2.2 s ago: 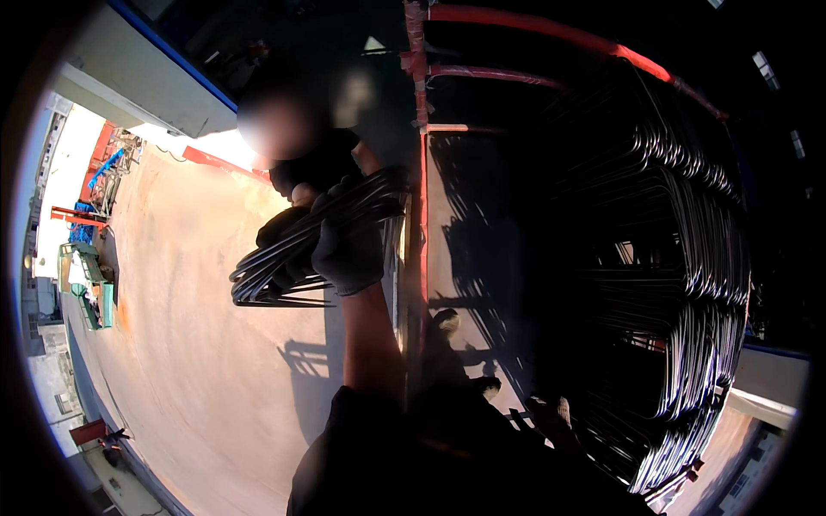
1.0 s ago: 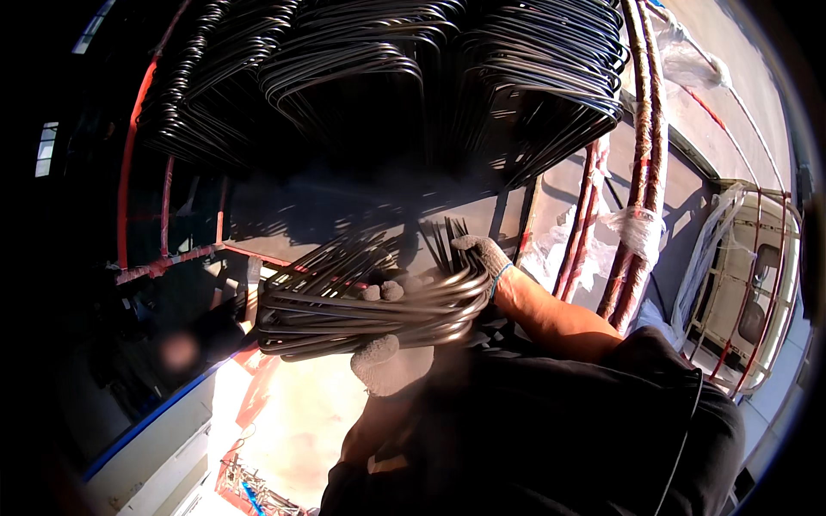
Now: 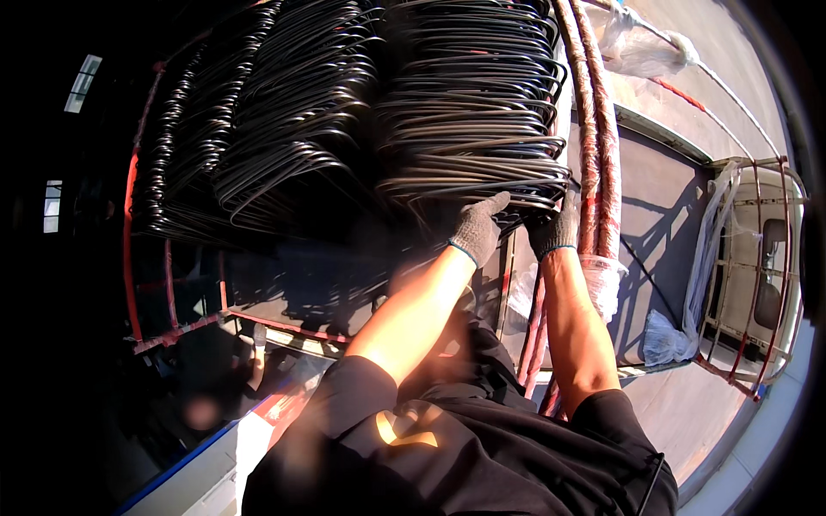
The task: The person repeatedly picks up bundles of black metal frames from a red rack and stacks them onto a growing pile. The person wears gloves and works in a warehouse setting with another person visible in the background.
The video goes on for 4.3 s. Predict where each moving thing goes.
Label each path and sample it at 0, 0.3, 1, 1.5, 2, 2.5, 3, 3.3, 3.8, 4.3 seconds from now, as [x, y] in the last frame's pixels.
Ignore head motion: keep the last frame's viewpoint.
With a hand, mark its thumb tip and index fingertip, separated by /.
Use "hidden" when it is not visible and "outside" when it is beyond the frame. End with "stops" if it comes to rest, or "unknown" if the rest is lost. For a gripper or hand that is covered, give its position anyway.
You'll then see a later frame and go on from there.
left hand: [501, 200]/[504, 192] [440, 246]/[437, 239] [334, 345]/[338, 345] [290, 357]/[289, 356] [300, 371]/[302, 370] [289, 377]/[292, 377] [265, 361]/[268, 361] [230, 382]/[231, 380] [210, 418]/[211, 417] [225, 390]/[224, 388]
right hand: [563, 186]/[547, 176] [559, 174]/[546, 169] [521, 171]/[516, 168] [404, 226]/[423, 203] [325, 257]/[335, 268] [355, 242]/[370, 250] [358, 270]/[359, 269] [358, 266]/[357, 262] [280, 305]/[286, 300] [263, 324]/[269, 317]

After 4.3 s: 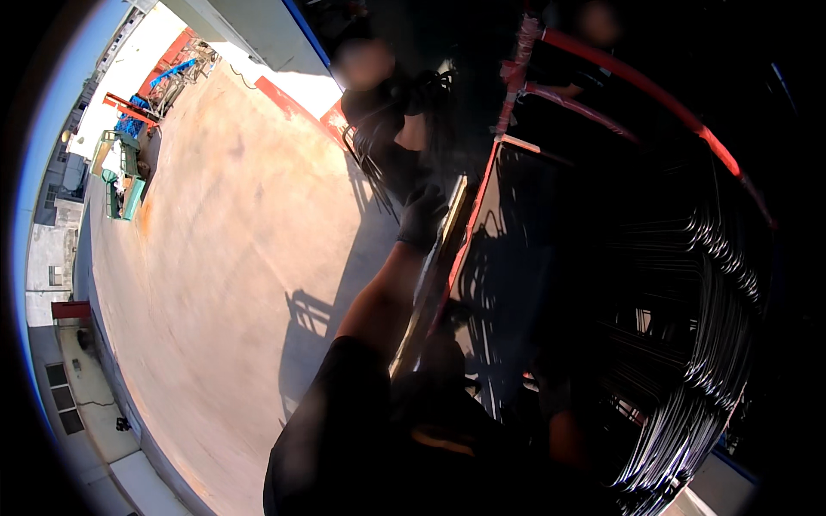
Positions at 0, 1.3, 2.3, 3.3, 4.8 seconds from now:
bundle of black U-shaped metal frames: [387, 139] [471, 305] [495, 490] outside outside
left hand: [434, 194]/[435, 185] [446, 292]/[475, 278] outside/[555, 503] outside [581, 495]/[575, 486]
right hand: [537, 365]/[537, 359] [543, 344]/[507, 332] [505, 485]/[504, 478] outside outside

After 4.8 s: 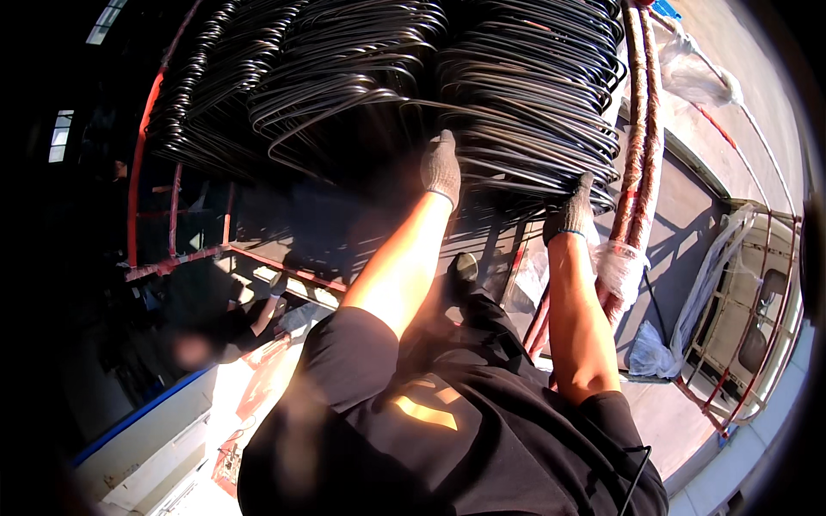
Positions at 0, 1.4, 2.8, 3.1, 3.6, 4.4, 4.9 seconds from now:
bundle of black U-shaped metal frames: [527, 157] [524, 172] [519, 178] [524, 178] [525, 179] [530, 190] [525, 177]
left hand: [450, 130]/[452, 138] [382, 158]/[387, 160] [414, 160]/[407, 151] [433, 153]/[430, 154] [438, 155]/[437, 154] [462, 211]/[440, 188] [461, 188]/[454, 188]
right hand: [591, 175]/[571, 174] [518, 203]/[514, 193] [506, 200]/[506, 209] [512, 201]/[511, 210] [515, 207]/[515, 214] [556, 235]/[557, 234] [564, 216]/[573, 214]

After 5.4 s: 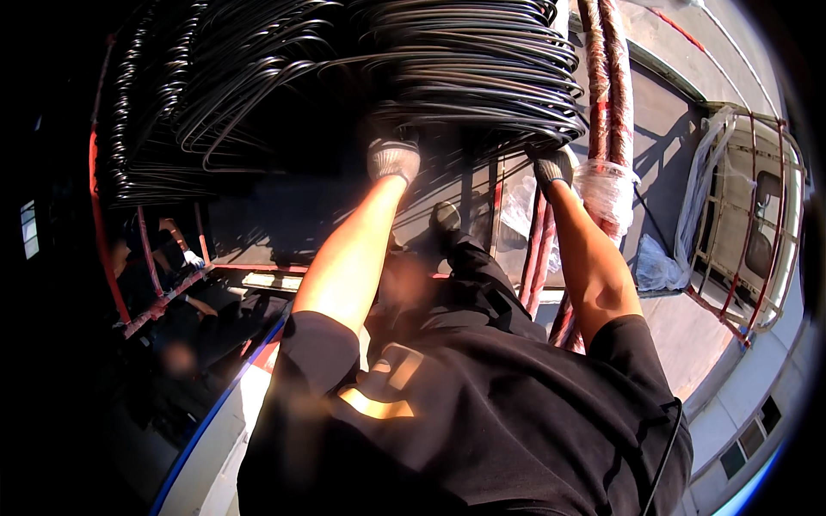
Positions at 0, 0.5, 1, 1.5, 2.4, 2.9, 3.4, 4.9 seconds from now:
bundle of black U-shaped metal frames: [480, 106] [462, 96] [482, 114] [464, 119] hidden hidden hidden hidden
bundle of black U-shaped metal frames: hidden hidden hidden hidden [235, 391] [235, 391] [207, 399] [223, 413]
left hand: [404, 138]/[399, 145] [371, 109]/[365, 122] [403, 130]/[399, 120] [398, 148]/[395, 148] [275, 316]/[277, 314] [215, 367]/[213, 359] [198, 360]/[189, 359] [243, 459]/[210, 437]
right hand: [526, 145]/[545, 140] [527, 136]/[538, 142] [536, 137]/[548, 133] [467, 148]/[460, 147] [468, 106]/[484, 82] [279, 230]/[283, 206] [249, 257]/[250, 239] [309, 201]/[314, 180]

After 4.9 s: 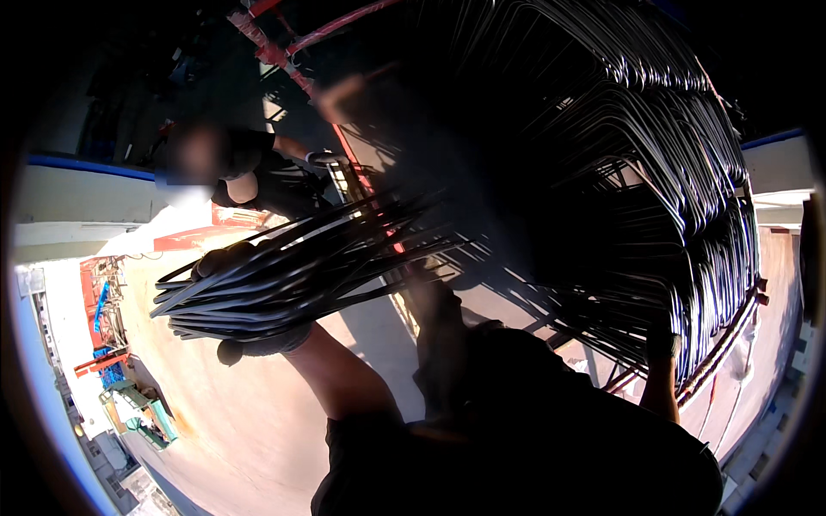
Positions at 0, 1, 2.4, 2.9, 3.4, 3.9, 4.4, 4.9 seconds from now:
bundle of black U-shaped metal frames: [277, 281] [664, 359] [642, 333] [658, 339] [655, 338] [646, 327] [646, 315] [644, 329]
left hand: [228, 378]/[195, 276] [656, 395]/[672, 375] [662, 314]/[664, 328] [680, 294]/[677, 293] [678, 304]/[676, 300] [671, 291]/[667, 298] [678, 295]/[677, 298] [657, 352]/[655, 355]
right hand: [596, 267]/[599, 257] [665, 315]/[645, 317] [593, 370]/[622, 379] [615, 346]/[628, 341] [608, 351]/[622, 357] [607, 342]/[616, 343] [597, 327]/[606, 322] [620, 374]/[624, 387]

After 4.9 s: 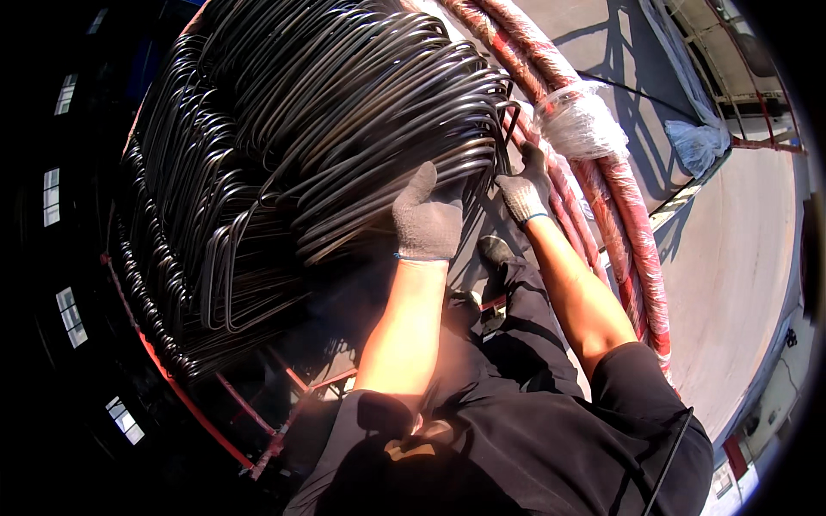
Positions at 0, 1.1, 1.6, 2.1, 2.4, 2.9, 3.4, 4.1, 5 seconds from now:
bundle of black U-shaped metal frames: [394, 193] [364, 205] [419, 176] [367, 209] [371, 178] [360, 195] [343, 241] hidden hidden
bundle of black U-shaped metal frames: hidden [330, 418] [330, 418] [330, 418] [330, 418] [330, 418] [330, 418] [338, 432] [325, 382]
left hand: [419, 168]/[432, 156] [337, 286]/[345, 283] [366, 197]/[367, 191] [309, 260]/[303, 252] [313, 196]/[306, 193] [304, 204]/[294, 210] [314, 353]/[309, 353] [300, 465]/[291, 455] [254, 423]/[245, 405]
right hand: [493, 170]/[522, 143] [436, 160]/[395, 130] [463, 130]/[430, 102] [445, 140]/[398, 109] [432, 124]/[395, 97] [416, 177]/[363, 147] [367, 250]/[314, 232] [332, 463]/[313, 447] [247, 300]/[249, 289]

